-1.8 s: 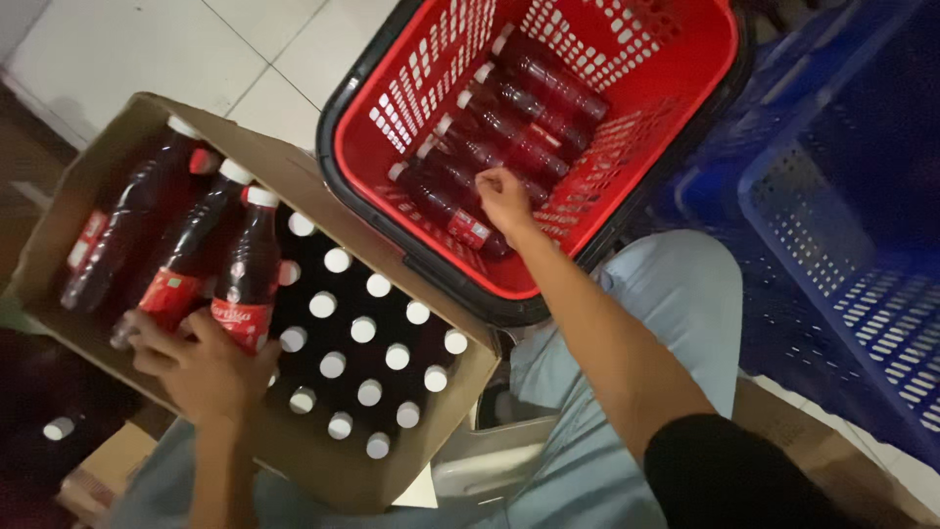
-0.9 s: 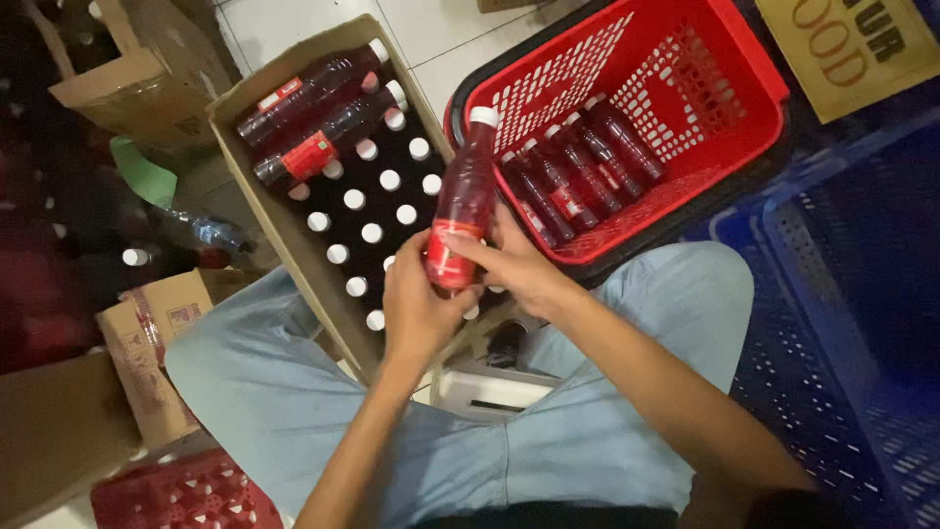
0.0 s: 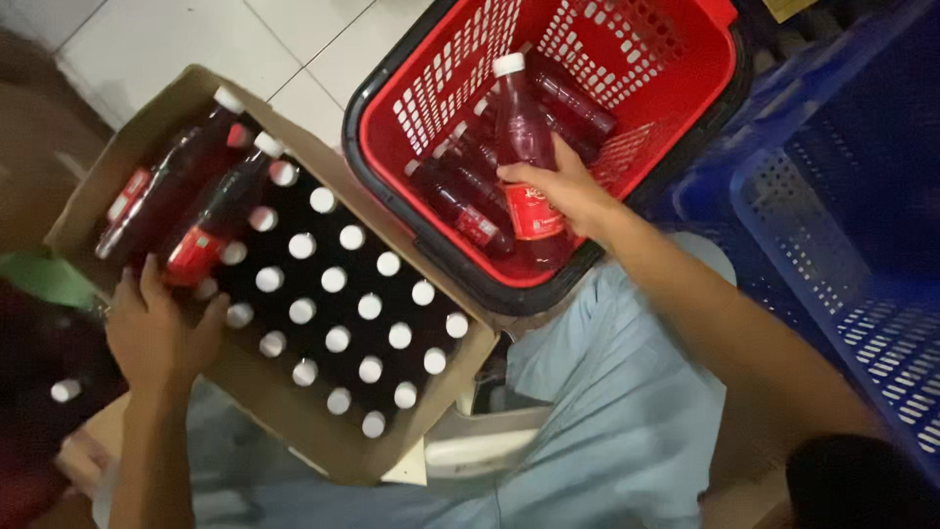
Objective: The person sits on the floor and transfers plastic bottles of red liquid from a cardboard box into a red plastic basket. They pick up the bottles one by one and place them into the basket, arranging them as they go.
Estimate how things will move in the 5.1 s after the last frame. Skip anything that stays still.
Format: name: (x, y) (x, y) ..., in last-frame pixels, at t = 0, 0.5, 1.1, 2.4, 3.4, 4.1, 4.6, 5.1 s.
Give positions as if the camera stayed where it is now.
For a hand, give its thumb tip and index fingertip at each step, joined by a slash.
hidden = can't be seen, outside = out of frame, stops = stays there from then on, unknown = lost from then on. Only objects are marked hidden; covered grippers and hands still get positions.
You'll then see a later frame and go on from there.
red syrup bottle with white cap: (529, 165) (491, 166) (480, 189) (471, 181) (488, 178) stops
red syrup bottle with white cap: (223, 215) (218, 227) (219, 222) (235, 227) (361, 325) (411, 290) (499, 144) (504, 159)
left hand: (222, 311)/(148, 263) (215, 294)/(139, 263) (216, 296)/(140, 261) (267, 311)/(198, 305) (408, 460)/(381, 409) (364, 388)/(371, 380) (363, 348)/(379, 349) (348, 333)/(368, 349)
right hand: (503, 182)/(517, 153) (485, 195)/(507, 153) (482, 209)/(490, 170) (504, 207)/(501, 190) (365, 383)/(357, 325) (398, 325)/(401, 278) (483, 157)/(515, 127) (505, 178)/(515, 139)

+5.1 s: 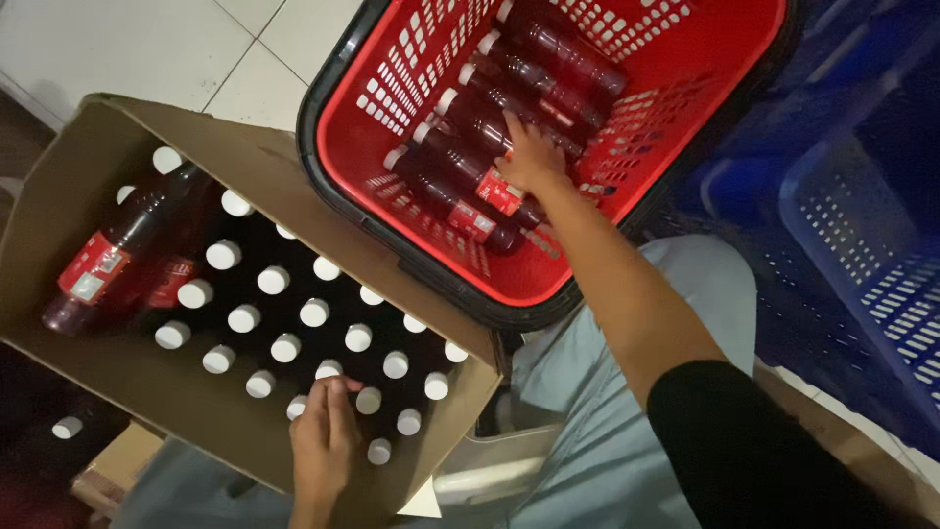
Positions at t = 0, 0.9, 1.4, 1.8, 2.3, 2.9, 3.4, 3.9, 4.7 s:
red syrup bottle with white cap: (499, 137) (502, 133) (517, 117) stops
red syrup bottle with white cap: (125, 250) (125, 250) (125, 250) (125, 250) (126, 232) (220, 388) (346, 489) (471, 322) (549, 70)
left hand: (337, 391)/(362, 399) (316, 389)/(326, 380) (284, 416)/(285, 403) (115, 371)/(71, 361) (162, 307)/(67, 280) (279, 439)/(285, 404) outside (408, 507)/(387, 461) (465, 413)/(457, 388)
right hand: (501, 167)/(509, 117) (503, 163)/(505, 139) (375, 262)/(385, 220) (375, 249)/(386, 207) (375, 244)/(389, 201) (386, 238)/(395, 207) (380, 463)/(338, 433) (464, 334)/(442, 335) (543, 120)/(553, 51)

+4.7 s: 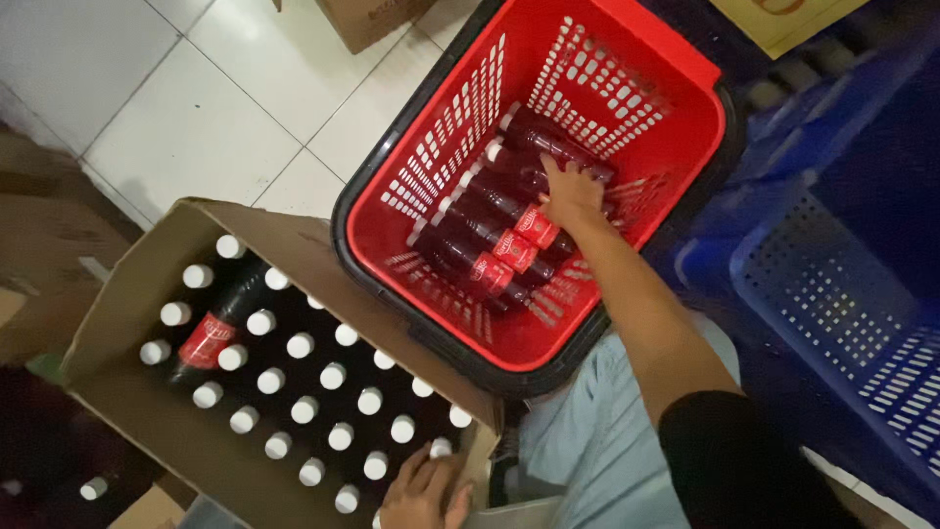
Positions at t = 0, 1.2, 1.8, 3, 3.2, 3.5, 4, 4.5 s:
green syrup bottle with red label: (223, 320) (223, 320) (227, 309) (184, 450) (270, 464) (356, 455) (421, 364) (504, 192)
left hand: (469, 489)/(461, 462) (478, 488)/(463, 473) (205, 371)/(181, 343) outside/(238, 525) outside outside outside/(416, 471) (460, 482)/(445, 425)
right hand: (539, 217)/(546, 162) (431, 276)/(433, 259) (393, 327)/(395, 286) (334, 429)/(332, 379) outside/(296, 471) outside/(354, 487) (420, 455)/(419, 396) (507, 244)/(515, 190)

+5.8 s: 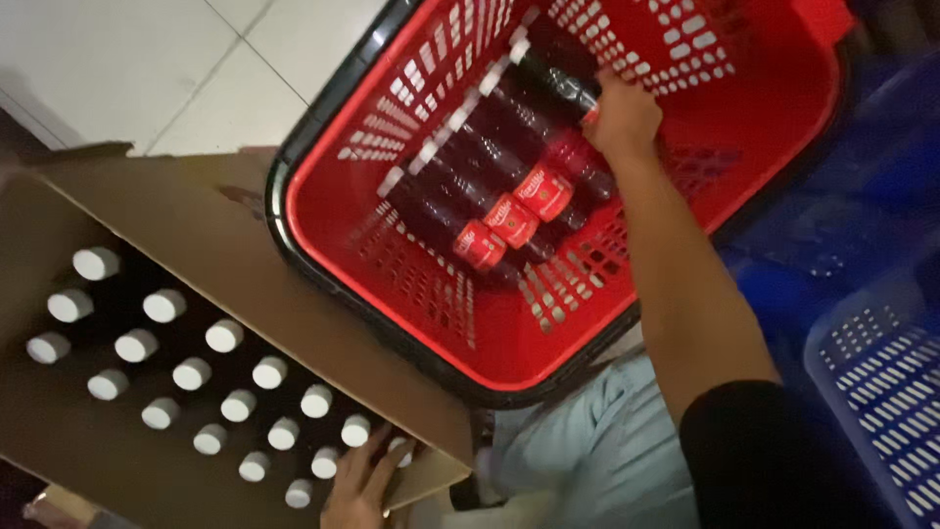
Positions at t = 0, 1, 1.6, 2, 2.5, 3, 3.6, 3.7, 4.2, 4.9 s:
red syrup bottle with white cap: hidden hidden hidden (365, 450) outside outside outside (404, 392) (576, 99) (597, 62)
left hand: (409, 492)/(411, 446) (393, 519)/(392, 473) outside/(359, 510) (366, 482)/(364, 479) outside unknown
right hand: (588, 137)/(601, 87) (495, 234)/(515, 194) (383, 398)/(393, 328) (385, 389)/(385, 329) (384, 420)/(381, 352) outside outside outside/(396, 451) (561, 159)/(615, 101) (602, 127)/(614, 57)

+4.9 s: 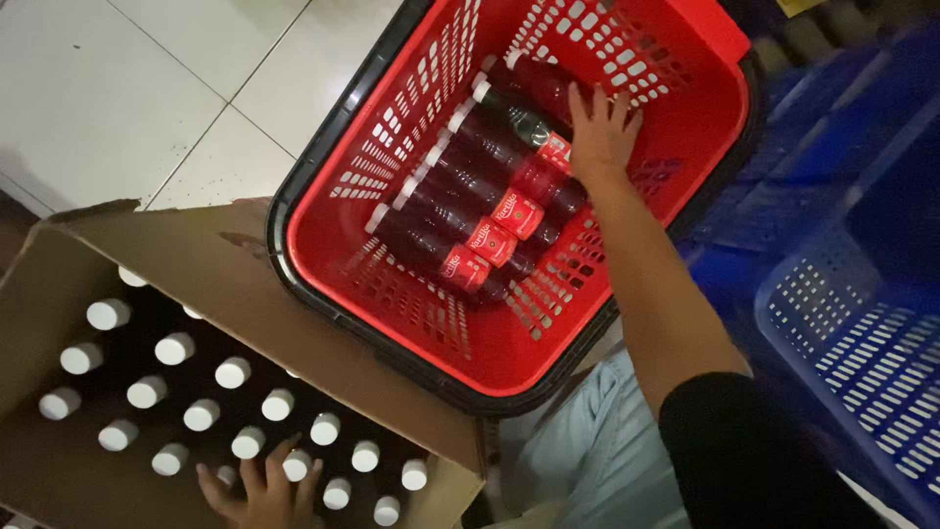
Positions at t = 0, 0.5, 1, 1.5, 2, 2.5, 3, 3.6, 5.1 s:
red syrup bottle with white cap: (384, 517) (384, 517) (384, 517) (384, 517) (384, 517) (384, 517) outside outside outside
left hand: (316, 467)/(286, 447) (326, 451)/(297, 434) (321, 483)/(294, 458) (329, 515)/(288, 472) outside outside/(383, 503) outside outside (331, 528)/(357, 455)
right hand: (572, 154)/(575, 93) (537, 134)/(576, 90) (537, 198)/(569, 155) (403, 422)/(413, 356) (430, 439)/(437, 376) (424, 497)/(440, 410) outside/(426, 463) outside outside

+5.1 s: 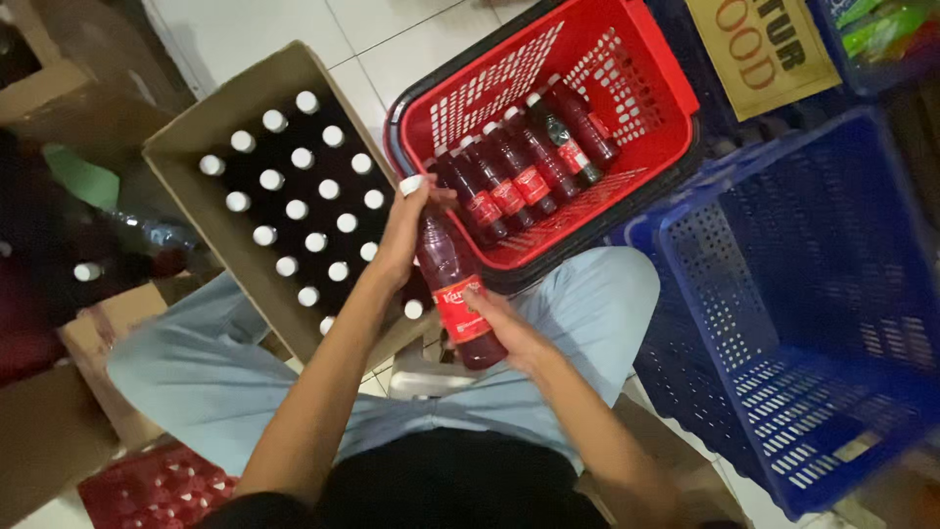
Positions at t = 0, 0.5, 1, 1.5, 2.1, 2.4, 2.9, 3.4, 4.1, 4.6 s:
red syrup bottle with white cap: (454, 279) (500, 183) (457, 200) (452, 196) (463, 188) (458, 200) stops
red syrup bottle with white cap: (414, 309) (414, 309) (414, 309) (414, 309) (414, 309) (414, 309) (414, 309) (414, 309) (415, 298) (382, 296)
left hand: (425, 193)/(436, 187) (453, 207)/(450, 164) (455, 207)/(457, 169) (458, 208)/(459, 175) (459, 212)/(455, 183) (434, 236)/(436, 208) (408, 329)/(410, 304) (417, 328)/(415, 306) (420, 317)/(412, 295) (367, 280)/(359, 263)
right hand: (456, 297)/(446, 302) (499, 217)/(523, 218) (470, 229)/(480, 204) (470, 230)/(476, 203) (467, 232)/(467, 232) (453, 261)/(462, 227) (465, 266)/(469, 232) (470, 271)/(475, 236) stops

